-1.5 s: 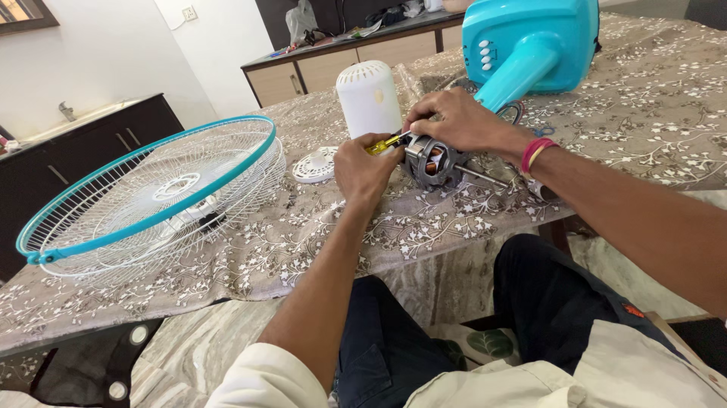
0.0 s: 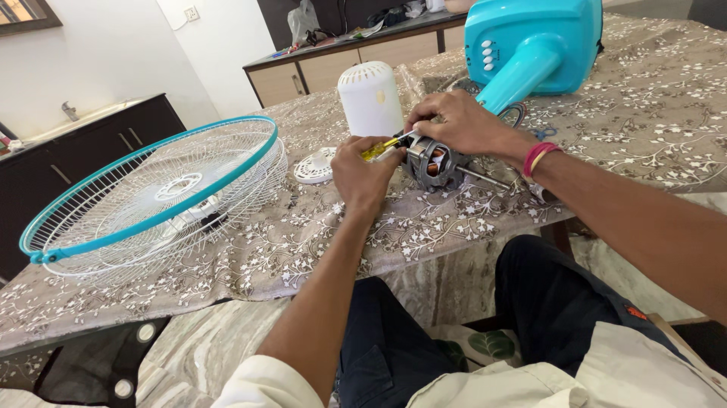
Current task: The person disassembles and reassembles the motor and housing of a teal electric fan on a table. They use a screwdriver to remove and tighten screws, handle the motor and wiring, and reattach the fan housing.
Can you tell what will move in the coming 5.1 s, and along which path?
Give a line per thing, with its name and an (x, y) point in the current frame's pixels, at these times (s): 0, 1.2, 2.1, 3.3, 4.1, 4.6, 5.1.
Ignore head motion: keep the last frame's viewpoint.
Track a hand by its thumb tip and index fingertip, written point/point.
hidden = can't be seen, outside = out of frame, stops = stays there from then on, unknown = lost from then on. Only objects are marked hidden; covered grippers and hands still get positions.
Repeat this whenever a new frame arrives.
yellow-handled screwdriver: (382, 147) (390, 144) (307, 191) (365, 155) (375, 154) (373, 155) (358, 159)
black gearbox cover with white knob: (398, 147) (398, 147) (398, 147) (393, 149) (395, 149) (392, 151) (384, 160)
left hand: (401, 154)/(387, 140) (396, 150)/(388, 145) (284, 196)/(291, 201) (372, 159)/(371, 162) (392, 161)/(386, 163) (386, 164)/(382, 171) (377, 174)/(371, 166)
right hand: (418, 129)/(412, 129) (418, 126)/(412, 131) (419, 129)/(412, 131) (418, 126)/(413, 127) (452, 101)/(431, 95) (422, 127)/(415, 126) (407, 140)/(434, 124)

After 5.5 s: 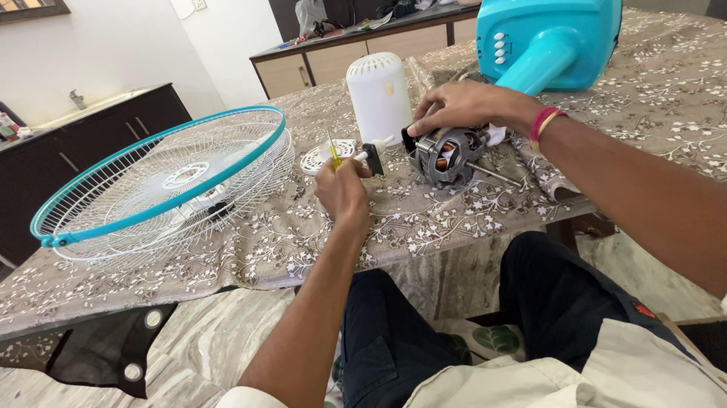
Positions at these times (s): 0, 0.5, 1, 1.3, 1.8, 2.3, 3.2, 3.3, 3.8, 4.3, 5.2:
yellow-handled screwdriver: (335, 154) (283, 171) (292, 174) (302, 170) (279, 178) (291, 175) (409, 150) (411, 149) (382, 116) (367, 64) (391, 148)
metal fan motor: (444, 156) (445, 158) (443, 159) (441, 156) (443, 152) (443, 152) (448, 154) (449, 153) (428, 105) (416, 67) (416, 154)
teal fan base with neck: (548, 50) (548, 50) (548, 50) (548, 50) (548, 50) (548, 50) (550, 51) (550, 50) (585, 35) (593, 32) (568, 47)
black gearbox cover with white knob: (370, 158) (321, 174) (310, 177) (313, 171) (313, 180) (318, 179) (310, 183) stops
left hand: (356, 170)/(358, 168) (297, 172)/(300, 169) (308, 188)/(300, 175) (315, 177)/(314, 173) (293, 183)/(294, 176) (308, 176)/(305, 174) (447, 145)/(433, 168) (451, 149)/(430, 168) (431, 128)/(406, 113) (406, 116)/(388, 52) (407, 184)/(393, 147)
right hand: (416, 136)/(425, 116) (413, 138)/(416, 126) (412, 135)/(417, 125) (420, 105)/(417, 119) (471, 74)/(462, 67) (472, 76)/(469, 73) (505, 76)/(496, 100) (500, 76)/(496, 96) (515, 44)/(498, 59) (513, 8)/(481, 36) (492, 74)/(485, 90)

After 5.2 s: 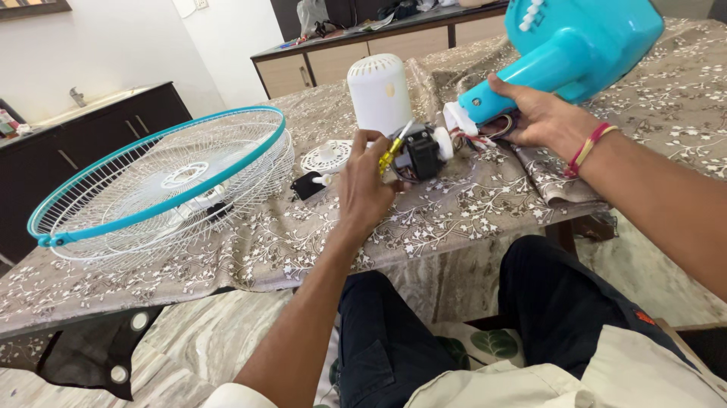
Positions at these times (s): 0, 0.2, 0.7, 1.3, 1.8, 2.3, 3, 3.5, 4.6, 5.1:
yellow-handled screwdriver: (393, 150) (398, 151) (411, 158) (440, 152) (499, 143) (541, 138) (507, 114) (540, 111) (487, 120) (478, 132)
metal fan motor: (418, 155) (424, 155) (430, 160) (437, 171) (438, 167) (431, 165) (432, 148) (417, 137) (427, 145) (425, 143)
teal fan base with neck: (571, 50) (541, 54) (536, 53) (536, 53) (536, 53) (536, 53) (535, 44) (507, 44) (484, 54) (484, 54)
left hand: (409, 186)/(395, 149) (413, 180)/(398, 158) (418, 186)/(404, 159) (441, 186)/(426, 150) (458, 221)/(434, 126) (439, 203)/(423, 127) (448, 183)/(426, 118) (435, 167)/(409, 116) (453, 172)/(413, 117) (452, 170)/(413, 117)
right hand: (495, 77)/(487, 92) (496, 81)/(483, 106) (481, 112)/(500, 99) (433, 156)/(440, 160) (489, 119)/(477, 139) (517, 87)/(523, 106) (508, 59)/(512, 68) (496, 85)/(505, 95) (464, 121)/(467, 109) (463, 135)/(463, 125)

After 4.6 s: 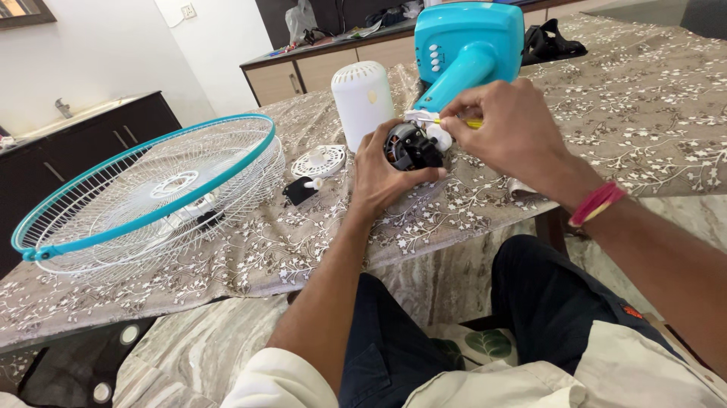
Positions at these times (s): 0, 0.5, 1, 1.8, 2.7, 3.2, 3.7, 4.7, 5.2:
yellow-handled screwdriver: (468, 122) (460, 134) (462, 135) (452, 128) (462, 132) (444, 128) (440, 133) (477, 140) (469, 143)
right hand: (447, 124)/(449, 112) (446, 138)/(446, 128) (454, 129)/(459, 133) (441, 134)/(444, 125) (458, 139)/(464, 140) (452, 135)/(458, 138) (445, 144)/(466, 141) (461, 133)/(460, 156) (468, 135)/(455, 157)

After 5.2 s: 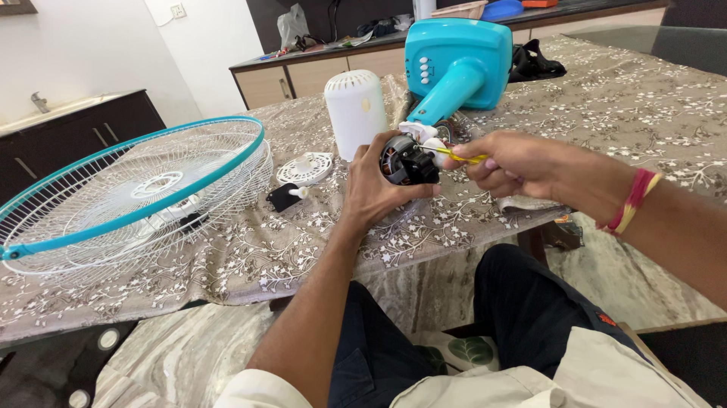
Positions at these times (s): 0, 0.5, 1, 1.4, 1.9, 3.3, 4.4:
yellow-handled screwdriver: (461, 156) (460, 161) (456, 161) (458, 163) (456, 164) (445, 168) (451, 171)
right hand: (461, 149)/(446, 170) (459, 151)/(444, 174) (459, 156)/(452, 172) (461, 155)/(449, 171) (464, 167)/(464, 182) (452, 174)/(462, 184) (451, 163)/(443, 179)

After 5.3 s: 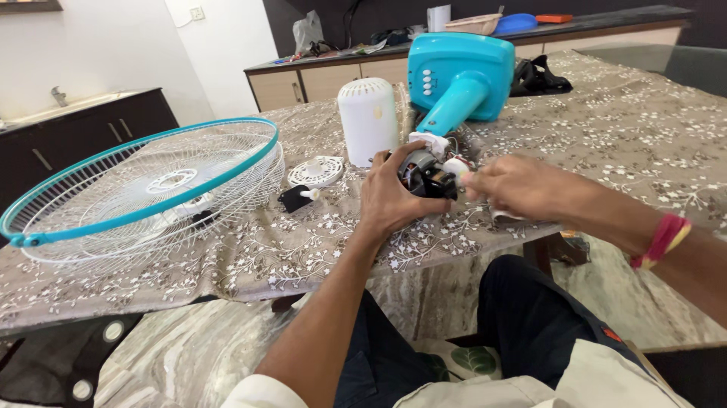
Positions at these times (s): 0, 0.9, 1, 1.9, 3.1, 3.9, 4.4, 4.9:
yellow-handled screwdriver: (460, 178) (457, 180) (458, 181) (459, 178) (453, 182) (478, 153) (472, 116) (489, 88)
metal fan motor: (426, 176) (429, 175) (430, 176) (430, 175) (428, 174) (421, 172) (416, 175) (406, 163)
teal fan base with neck: (461, 85) (461, 85) (461, 85) (461, 85) (461, 85) (461, 85) (460, 85) (491, 80)
left hand: (445, 206)/(421, 144) (447, 207)/(424, 144) (448, 209)/(425, 144) (448, 207)/(424, 145) (445, 207)/(423, 144) (444, 201)/(414, 144) (440, 206)/(407, 139) (432, 189)/(386, 139)
right hand: (464, 178)/(479, 204) (464, 182)/(460, 205) (461, 184)/(456, 206) (468, 181)/(474, 197) (456, 187)/(473, 204) (470, 174)/(477, 151) (452, 103)/(462, 124) (456, 94)/(464, 107)

